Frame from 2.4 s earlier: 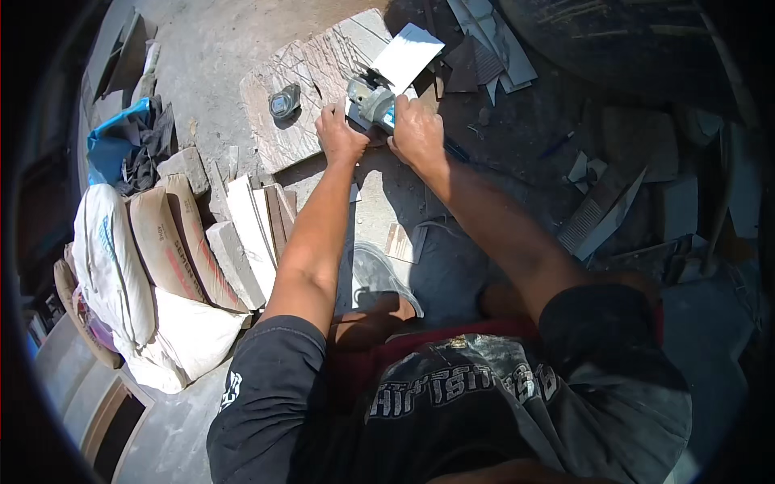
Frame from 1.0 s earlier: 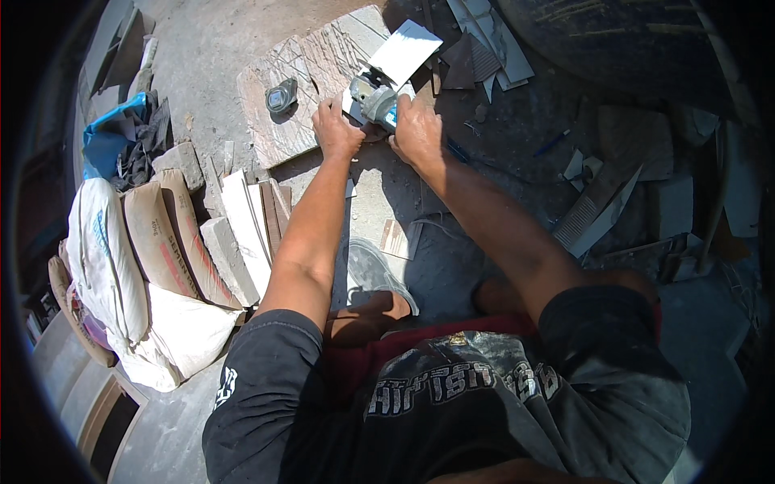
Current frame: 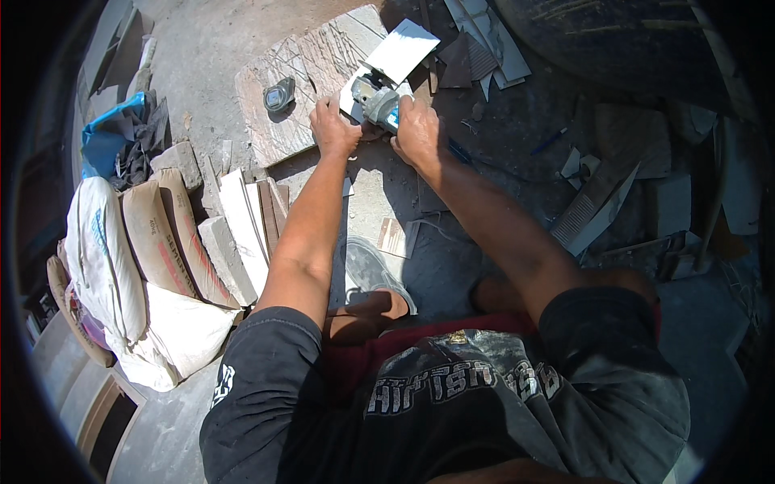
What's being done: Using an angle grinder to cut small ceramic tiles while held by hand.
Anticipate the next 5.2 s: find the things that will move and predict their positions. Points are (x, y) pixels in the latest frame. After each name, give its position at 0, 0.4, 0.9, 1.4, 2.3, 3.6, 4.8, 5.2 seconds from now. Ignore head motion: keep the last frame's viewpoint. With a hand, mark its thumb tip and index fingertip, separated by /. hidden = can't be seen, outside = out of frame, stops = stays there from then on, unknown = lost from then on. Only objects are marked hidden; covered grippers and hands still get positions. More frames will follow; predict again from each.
angle grinder: (383, 106) (385, 107) (387, 109) (389, 112) (392, 113) (380, 103) (474, 54) (486, 33)
white rectangular ceramic tile: (402, 51) (402, 50) (401, 50) (401, 51) (402, 51) (397, 59) (397, 56) (370, 16)
white square tile piece: (350, 97) (350, 96) (351, 96) (351, 96) (354, 96) (351, 104) (405, 160) (405, 160)
left hand: (359, 123)/(338, 94) (356, 123)/(339, 93) (356, 126)/(338, 94) (358, 127)/(338, 95) (359, 127)/(337, 94) (354, 127)/(340, 92) (362, 58)/(378, 44) (347, 19)/(348, 10)
right hand: (396, 137)/(404, 108) (397, 137)/(406, 108) (400, 138)/(408, 111) (405, 136)/(412, 116) (405, 141)/(415, 115) (392, 130)/(403, 104) (458, 85)/(491, 60) (466, 67)/(491, 24)

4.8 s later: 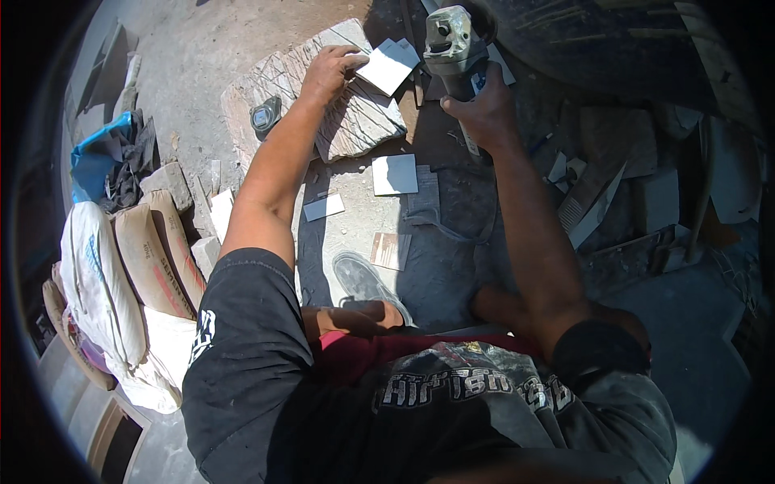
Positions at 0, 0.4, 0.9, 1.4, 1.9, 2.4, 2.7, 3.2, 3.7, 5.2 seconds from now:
angle grinder: (460, 68) (472, 49) (435, 81) (415, 113) (398, 132) (387, 136) (394, 134) (397, 131) (402, 131) (415, 121)
white rectangular ceramic tile: (383, 70) (356, 34) (334, 85) (345, 92) (338, 97) (331, 101) (335, 97) (337, 97) (339, 97) (344, 96)
left hand: (348, 73)/(364, 58) (333, 37)/(333, 27) (327, 97)/(319, 84) (335, 116)/(338, 93) (331, 116)/(338, 93) (328, 115)/(337, 94) (329, 117)/(337, 92) (332, 116)/(340, 93) (334, 117)/(338, 93) (330, 124)/(336, 94)
right hand: (445, 100)/(477, 73) (453, 84)/(477, 38) (423, 116)/(423, 82) (404, 148)/(405, 121) (388, 168)/(393, 134) (379, 169)/(381, 136) (385, 163)/(387, 139) (389, 161)/(388, 138) (396, 159)/(394, 143) (406, 148)/(405, 133)

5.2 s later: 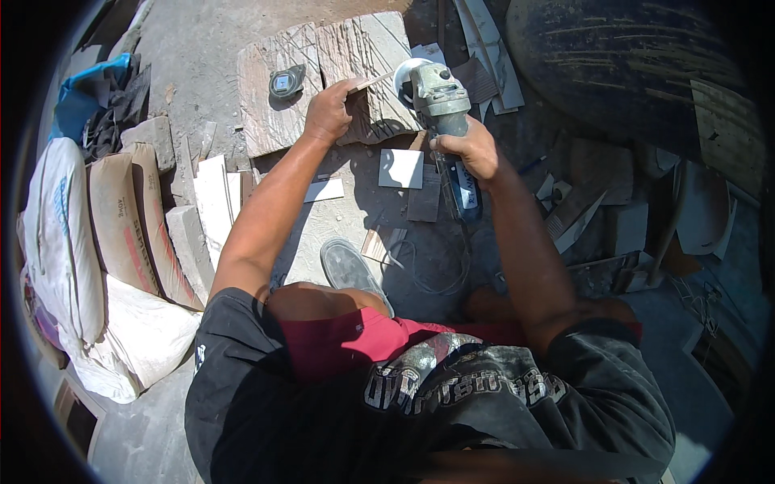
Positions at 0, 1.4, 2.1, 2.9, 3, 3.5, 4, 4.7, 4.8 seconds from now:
angle grinder: (448, 120) (421, 132) (422, 131) (420, 131) (424, 130) (442, 122) (466, 115) (504, 126) (504, 127)
white rectangular ceramic tile: (373, 81) (354, 86) (357, 85) (354, 86) (359, 86) (368, 83) (376, 81) (401, 93) (402, 92)
left hand: (347, 106)/(364, 78) (348, 97)/(362, 81) (347, 98)/(362, 81) (350, 101)/(361, 80) (350, 101)/(361, 80) (347, 107)/(361, 79) (349, 108)/(364, 80) (404, 118)/(406, 79) (406, 117)/(406, 78)
right hand: (436, 142)/(434, 129) (410, 163)/(411, 138) (411, 161)/(410, 133) (409, 161)/(409, 135) (413, 160)/(412, 134) (428, 146)/(428, 127) (453, 132)/(450, 122) (489, 134)/(487, 130) (490, 135)/(487, 130)

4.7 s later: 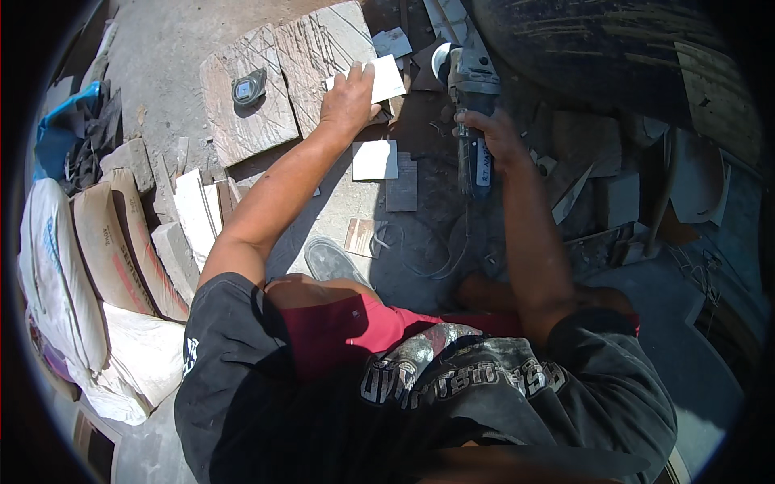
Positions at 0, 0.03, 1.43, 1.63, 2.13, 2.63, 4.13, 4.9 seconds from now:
angle grinder: (476, 106) (477, 107) (460, 112) (454, 107) (455, 106) (451, 106) (453, 126) (450, 115)
left hand: (374, 108)/(371, 68) (375, 107)/(371, 67) (452, 157)/(445, 152) (466, 166)/(459, 152) (469, 168)/(457, 145) (461, 166)/(430, 147) (461, 175)/(455, 160) (400, 118)/(385, 80)
right hand: (461, 116)/(459, 112) (462, 117)/(460, 111) (456, 107)/(441, 108) (453, 103)/(433, 105) (442, 100)/(442, 100) (433, 104)/(442, 104) (452, 125)/(435, 127) (436, 129)/(451, 116)

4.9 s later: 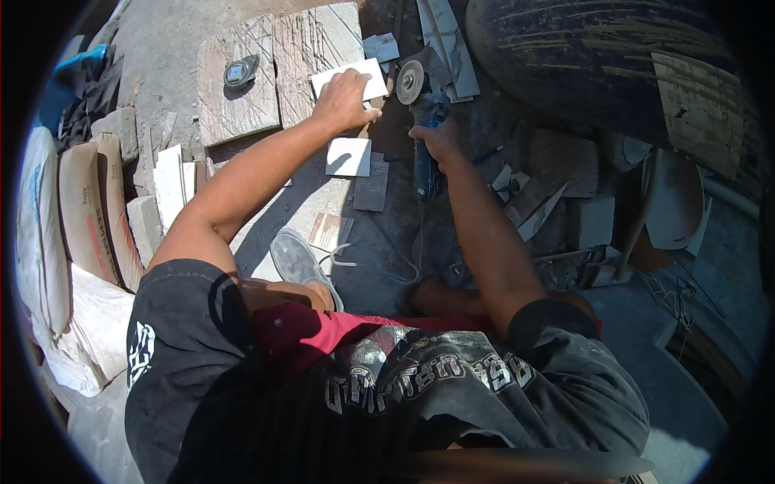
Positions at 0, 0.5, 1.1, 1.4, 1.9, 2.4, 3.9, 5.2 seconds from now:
angle grinder: (427, 121) (424, 120) (425, 118) (425, 116) (423, 114) (423, 110) (422, 109) (417, 85)
left hand: (378, 119)/(368, 80) (352, 106)/(346, 64) stops
right hand: (411, 133)/(428, 123) (406, 135)/(428, 121) (409, 132)/(430, 115) (408, 131)/(429, 115) (409, 129)/(427, 110) (408, 125)/(431, 107) (405, 126)/(432, 109) (400, 103)/(428, 86)

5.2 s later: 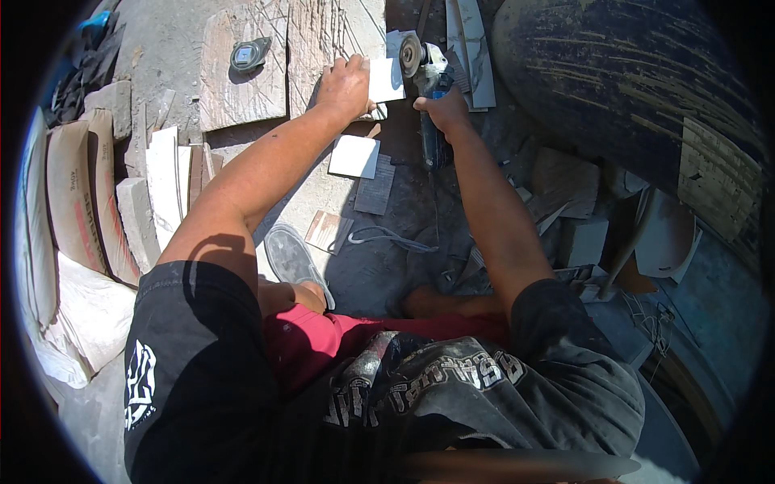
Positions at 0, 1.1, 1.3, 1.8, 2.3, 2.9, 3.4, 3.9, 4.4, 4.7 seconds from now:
angle grinder: (434, 88) (428, 78) (426, 78) (427, 74) (430, 73) (428, 76) (429, 74) (427, 76) stops
right hand: (414, 105)/(444, 91) (412, 93)/(442, 79) (409, 92)/(438, 78) (409, 87)/(436, 69) (410, 87)/(437, 65) (410, 91)/(439, 73) (410, 89)/(436, 72) (411, 91)/(434, 77) (409, 95)/(441, 78) (410, 97)/(441, 82)

